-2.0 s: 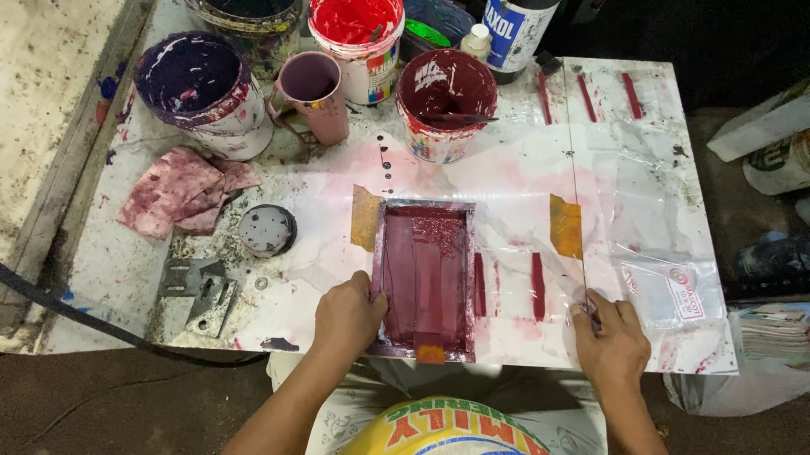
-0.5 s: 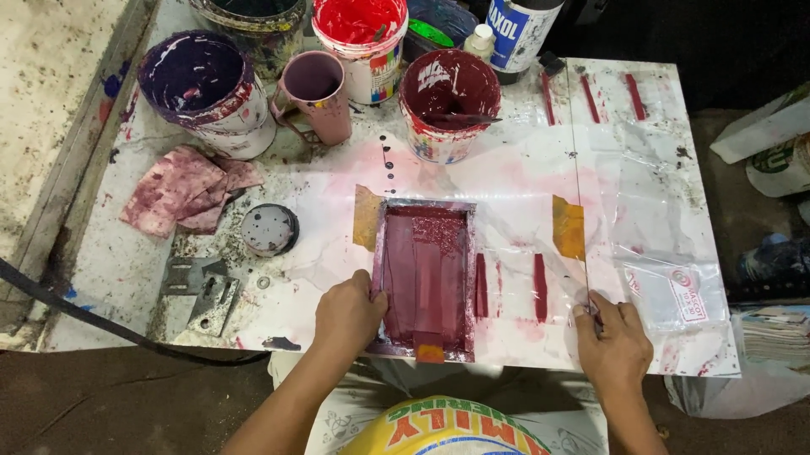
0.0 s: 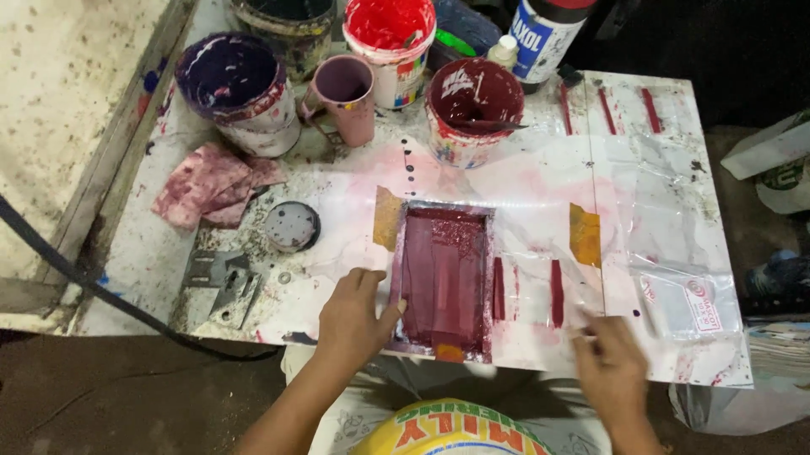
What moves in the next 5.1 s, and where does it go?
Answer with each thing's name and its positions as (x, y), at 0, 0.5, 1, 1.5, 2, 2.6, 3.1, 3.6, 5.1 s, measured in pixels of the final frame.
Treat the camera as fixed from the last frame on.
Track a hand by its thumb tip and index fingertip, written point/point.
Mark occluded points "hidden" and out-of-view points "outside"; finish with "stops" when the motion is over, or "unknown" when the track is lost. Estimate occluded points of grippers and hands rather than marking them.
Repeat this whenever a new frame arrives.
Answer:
small orange-handled squeegee: (447, 348) (446, 338) (455, 237) (442, 237) (448, 275) (441, 338) (449, 230) (449, 304) (446, 335)
left hand: (400, 303)/(383, 278) (417, 343)/(401, 281) (416, 351)/(401, 277) (409, 349)/(399, 280) stops
right hand: (577, 336)/(581, 309) (462, 345)/(450, 334) (456, 241)/(455, 240) (441, 243)/(453, 252) (459, 270)/(446, 268) (461, 345)/(435, 333) (450, 234)/(447, 233) (452, 295)/(455, 306) (444, 335)/(441, 330)

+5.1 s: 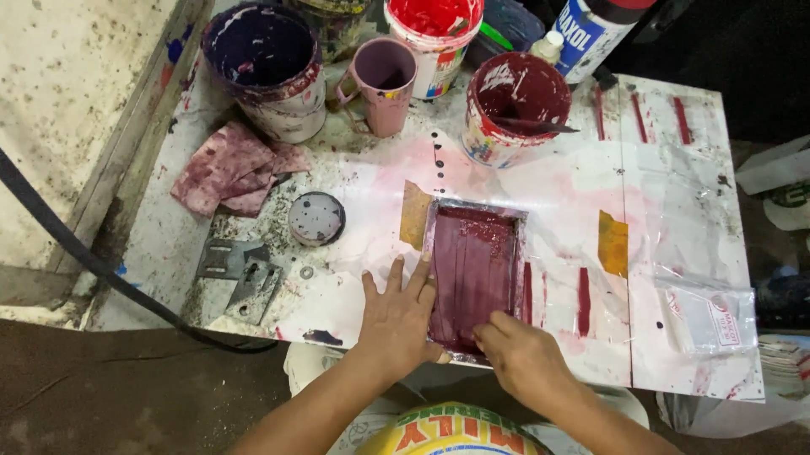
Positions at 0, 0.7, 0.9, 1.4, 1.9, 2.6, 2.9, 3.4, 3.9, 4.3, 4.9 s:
small orange-handled squeegee: (477, 339) (470, 342) (480, 319) (482, 274) (479, 247) (481, 295) (479, 230) (476, 323) (476, 280) (476, 319) (470, 344)
right hand: (480, 340)/(476, 335) (501, 346)/(471, 337) (495, 309)/(483, 321) (503, 270)/(494, 284) (485, 253)/(472, 243) (492, 287)/(488, 294) (489, 233)/(485, 230) (487, 313)/(478, 315) (502, 280)/(494, 298) (489, 314)/(483, 317) (493, 342)/(471, 343)

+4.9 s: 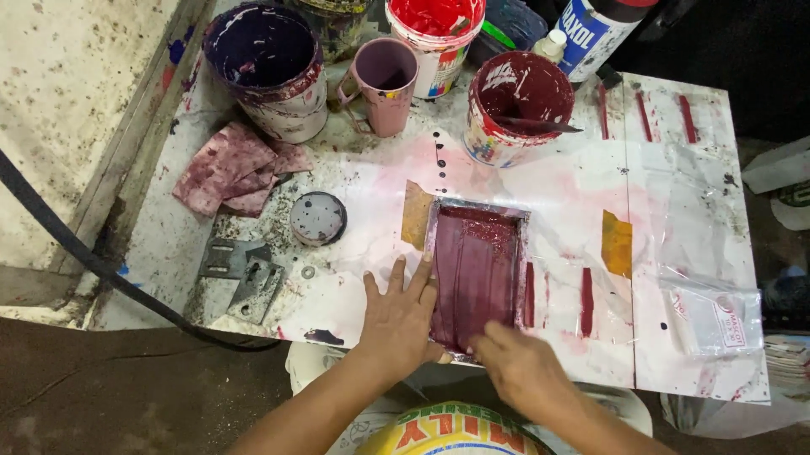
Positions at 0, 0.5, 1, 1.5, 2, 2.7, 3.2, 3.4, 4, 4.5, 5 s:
small orange-handled squeegee: (472, 345) (487, 228) (492, 225) (495, 239) (478, 347) (490, 225) (496, 225) (505, 231) (477, 345) (496, 231) (492, 228)
right hand: (495, 344)/(473, 344) (496, 229)/(490, 224) (499, 225)/(491, 217) (494, 241)/(494, 233) (480, 350)/(480, 353) (498, 223)/(488, 217) (502, 222)/(493, 213) (506, 231)/(508, 223) (483, 346)/(478, 351) (505, 232)/(497, 224) (502, 227)/(496, 224)

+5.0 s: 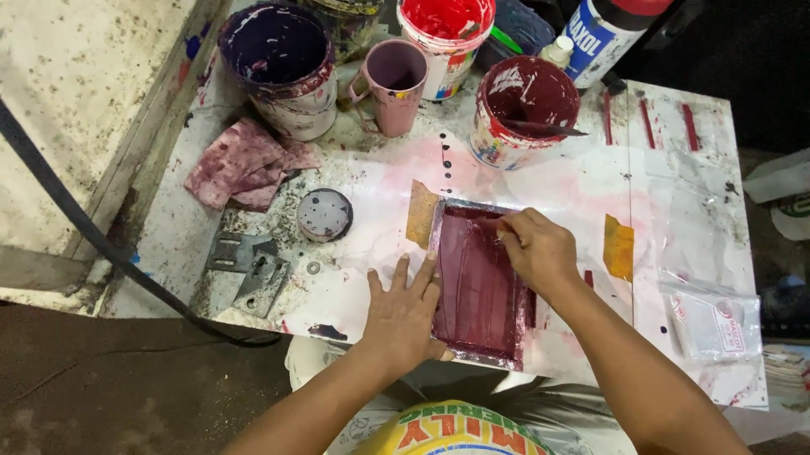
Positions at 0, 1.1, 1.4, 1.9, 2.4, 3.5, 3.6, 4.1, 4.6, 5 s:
small orange-handled squeegee: (495, 229) (483, 334) (490, 239) (474, 344) (484, 234) (476, 322) (473, 347) (485, 349) (472, 347) (471, 353)
right hand: (505, 228)/(499, 224) (490, 330)/(483, 335) (496, 244)/(495, 240) (480, 349)/(485, 359) (489, 237)/(489, 233) (492, 315)/(485, 329) (478, 354)/(473, 349) (488, 355)/(480, 344) (487, 352)/(478, 336) (474, 368)/(474, 346)

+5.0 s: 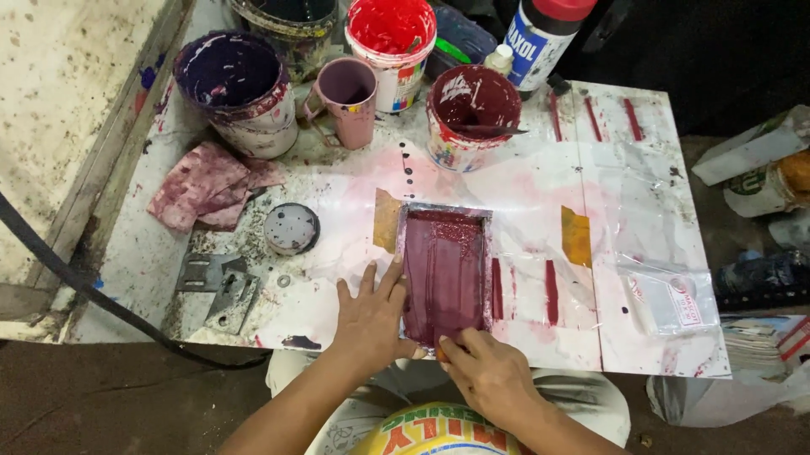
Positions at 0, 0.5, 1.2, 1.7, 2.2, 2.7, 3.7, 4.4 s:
small screen-printing frame with maroon ink: (444, 281) (444, 281) (444, 281) (445, 281) (445, 283) (445, 283) (443, 280) (328, 249)
small orange-handled squeegee: (444, 348) (448, 346) (448, 346) (450, 349) (450, 349) (448, 350) (441, 349) (330, 323)
left hand: (421, 352)/(403, 285) (421, 353)/(404, 277) (411, 280)/(397, 263) (409, 280)/(389, 280) (407, 287)/(391, 290) (403, 288)/(389, 294) (398, 284)/(388, 292) (276, 260)/(261, 271)
right hand: (446, 360)/(443, 339) (510, 349)/(510, 321) (613, 310)/(610, 300) (598, 306)/(595, 295) (595, 307)/(593, 295) stops

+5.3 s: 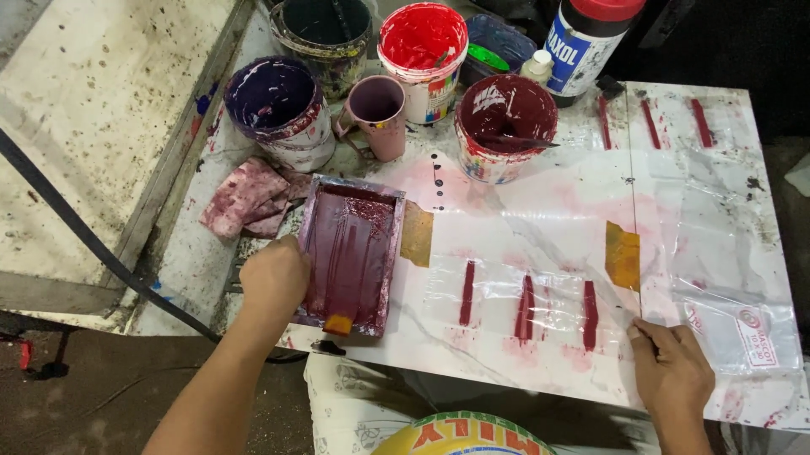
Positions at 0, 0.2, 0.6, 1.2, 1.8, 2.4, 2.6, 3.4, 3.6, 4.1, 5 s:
small orange-handled squeegee: (339, 318) (340, 320) (343, 321) (351, 310) (351, 315) stops
left hand: (299, 256)/(290, 260) (301, 258)/(290, 264) (311, 262)/(291, 264) (310, 247)/(297, 256) (321, 249)/(302, 245) (365, 255)/(338, 244) (409, 282)/(394, 263) (425, 320)/(433, 318) (426, 315)/(431, 321) (437, 311)/(437, 308) (434, 300)/(434, 299)
right hand: (637, 333)/(636, 323) (636, 335)/(639, 321) (630, 336)/(644, 319) (634, 335)/(643, 321) (634, 337)/(644, 321) (633, 336)/(643, 320) (634, 336)/(643, 320) (630, 352)/(631, 334) (629, 347)/(627, 339) (645, 323)/(644, 336) (654, 328)/(655, 324)

